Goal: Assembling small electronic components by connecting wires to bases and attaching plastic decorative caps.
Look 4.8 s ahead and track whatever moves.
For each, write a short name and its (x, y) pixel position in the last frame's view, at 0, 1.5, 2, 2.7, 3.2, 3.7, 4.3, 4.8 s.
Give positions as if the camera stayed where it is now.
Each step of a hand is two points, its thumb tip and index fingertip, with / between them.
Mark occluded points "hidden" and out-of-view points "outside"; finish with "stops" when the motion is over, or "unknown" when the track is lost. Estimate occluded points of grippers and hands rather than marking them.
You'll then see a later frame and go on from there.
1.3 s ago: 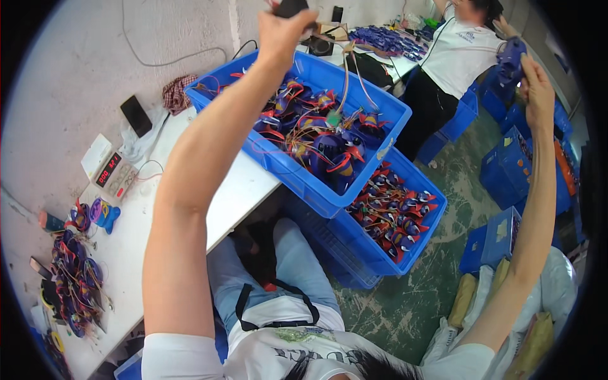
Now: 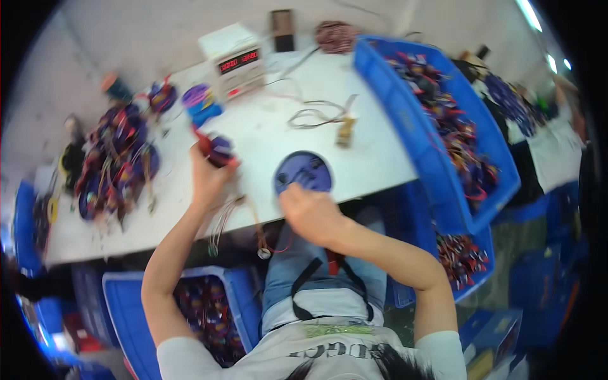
round purple toy base: (303, 177) (305, 166) (307, 160) stops
wire harness with circuit boards and speaker: (237, 218) (237, 201) (237, 201) (237, 201) (237, 201) (245, 211) (251, 207) (258, 205)
wooden-handled power test probe: (346, 131) (346, 131) (331, 124) (312, 154) stops
left hand: (235, 164)/(212, 143) (287, 149)/(282, 149) (285, 151)/(285, 146) (290, 147)/(291, 137) (219, 229)/(215, 216) (236, 239)/(231, 230) (257, 240)/(254, 232) (243, 181)/(238, 178)
right hand: (292, 207)/(292, 203) (334, 144)/(340, 132) (328, 130)/(331, 123) (309, 163)/(310, 152) (288, 255)/(284, 235) (257, 239)/(251, 237) (264, 233)/(262, 236) (266, 229)/(267, 235)

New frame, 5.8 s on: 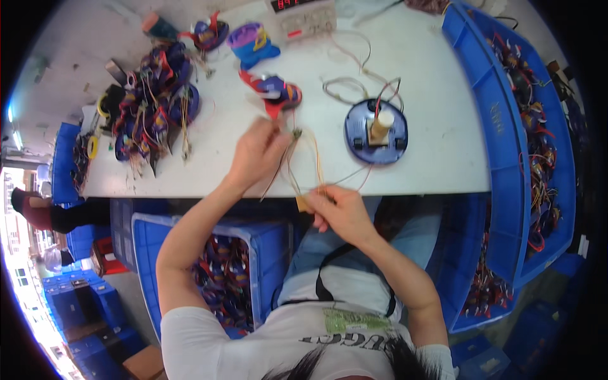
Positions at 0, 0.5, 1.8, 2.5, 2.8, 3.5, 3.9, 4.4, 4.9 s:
left hand: (281, 139)/(279, 129) (300, 208)/(301, 195) (295, 141)/(294, 129) (287, 215)/(283, 201) (282, 207)/(280, 197) (300, 200)/(303, 197) (302, 198)/(305, 196) (301, 201)/(303, 197) (369, 162)/(358, 101)
right hand: (309, 200)/(307, 207) (313, 195)/(307, 199) (327, 208)/(323, 198) (321, 213)/(319, 202) (317, 215)/(314, 207) (315, 214)/(314, 206) (315, 211)/(315, 204) (315, 213)/(314, 204) (378, 169)/(393, 139)

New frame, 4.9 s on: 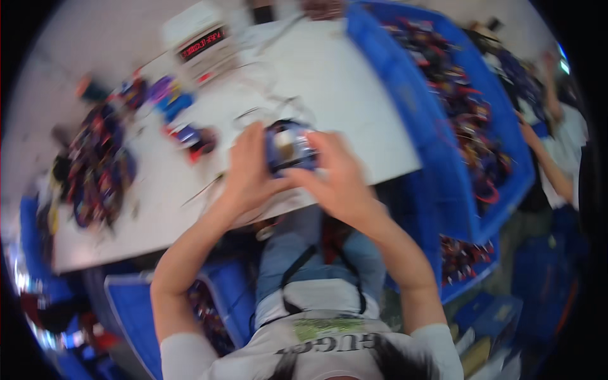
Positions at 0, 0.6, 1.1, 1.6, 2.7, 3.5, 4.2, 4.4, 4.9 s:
purple toy head with red collar: (193, 141) (193, 142) (193, 143) (187, 131) (253, 150) (52, 178) hidden hidden hidden
wire harness with circuit boards and speaker: (237, 204) hidden hidden (207, 196) hidden hidden hidden hidden hidden
wooden-handled power test probe: (287, 145) (344, 98) (346, 109) stops
left hand: (291, 178)/(266, 127) (288, 184)/(263, 132) (212, 157)/(194, 143) (189, 134)/(190, 124) (262, 169)/(263, 138) (51, 179)/(53, 170) (102, 123)/(97, 123) (78, 120)/(71, 121) (470, 126)/(470, 121)
right hand: (295, 183)/(302, 152) (330, 111)/(336, 104) (258, 164)/(256, 153) (216, 166)/(220, 162) (282, 130)/(292, 110) (260, 176)/(257, 161) (251, 184)/(252, 176) (253, 183)/(254, 173) (514, 199)/(517, 193)

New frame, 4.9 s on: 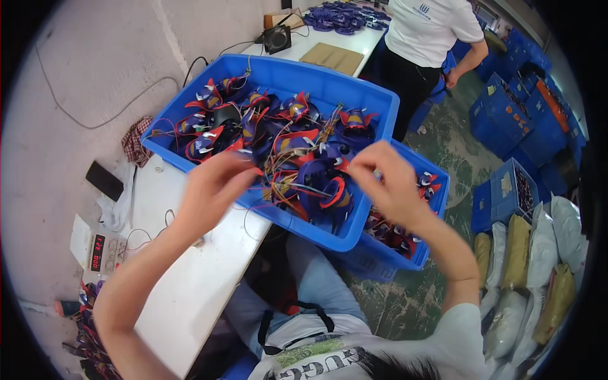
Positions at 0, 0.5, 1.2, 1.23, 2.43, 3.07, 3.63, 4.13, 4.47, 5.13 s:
wooden-handled power test probe: (189, 236) (189, 236) (189, 236) (189, 236) (189, 236) (189, 236) (189, 236) (168, 251) (175, 277) (183, 286)
purple toy head with red collar: (356, 120) (354, 120) (347, 40) (343, 33) hidden (137, 309) (135, 304) (139, 308) stops
round purple toy base: hidden hidden (377, 85) (386, 83) (207, 247) (190, 292) (177, 283) stops
wire harness with circuit boards and speaker: hidden hidden (334, 108) (336, 105) hidden (192, 336) stops
left hand: (246, 180)/(249, 172) (365, 126)/(347, 116) (357, 57)/(339, 31) (354, 51)/(336, 24) unknown
right hand: (356, 176)/(354, 167) (350, 147)/(351, 146) (395, 104)/(395, 99) (399, 99)/(399, 95) (316, 215)/(300, 219) (204, 276)/(202, 276) (191, 251)/(184, 238) (166, 259)/(168, 251) (177, 282)/(169, 277) (187, 289)/(178, 285)

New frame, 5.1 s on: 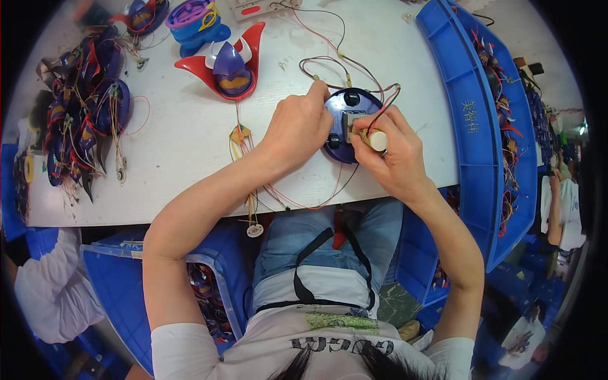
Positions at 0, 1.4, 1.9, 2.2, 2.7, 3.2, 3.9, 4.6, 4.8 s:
wire harness with circuit boards and speaker: (247, 176) (261, 178) (270, 188) (261, 190) (265, 179) (270, 168) (269, 171) (264, 179) (265, 176)
left hand: (323, 112)/(322, 102) (250, 227)/(252, 218) (268, 238)/(275, 227) (227, 148)/(218, 127) (236, 133)/(239, 123) (247, 148)/(261, 135) (249, 143)/(259, 131) (261, 232)/(257, 214) (275, 235)/(273, 224)
right hand: (358, 141)/(361, 126) (282, 226)/(278, 218) (279, 238)/(278, 232) (268, 240)/(269, 235) (270, 207)/(269, 204) (286, 217)/(285, 216) (283, 225)/(284, 223) (276, 226)/(276, 223) (278, 227)/(278, 224)

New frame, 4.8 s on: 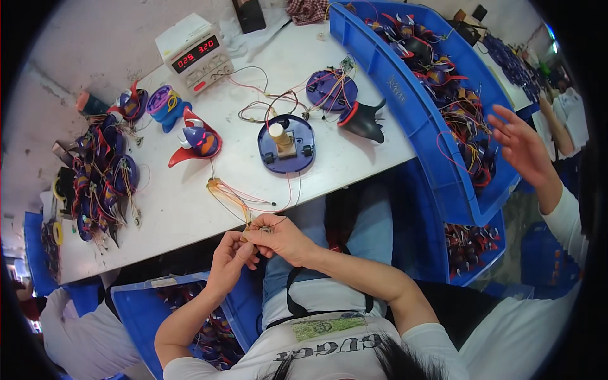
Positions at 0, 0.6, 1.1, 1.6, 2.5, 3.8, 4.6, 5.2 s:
wooden-handled power test probe: (282, 140) (282, 140) (282, 140) (282, 140) (282, 140) (282, 140) (289, 139) (268, 80)
wire harness with circuit boards and speaker: (234, 201) (230, 205) (227, 208) (230, 208) (230, 209) (225, 214) stops
left hand: (251, 246)/(250, 239) (249, 244)/(249, 246) (241, 243)/(243, 247) (241, 248)/(241, 250) (241, 250)/(240, 251) (295, 179)/(273, 117) (296, 174)/(282, 117) (249, 196)/(226, 158)
right hand: (248, 236)/(250, 235) (253, 232)/(248, 233) (264, 230)/(257, 229) (262, 230)/(255, 229) (256, 231)/(252, 234) (278, 260)/(279, 260) (281, 150)/(284, 139) (261, 83)/(267, 77)

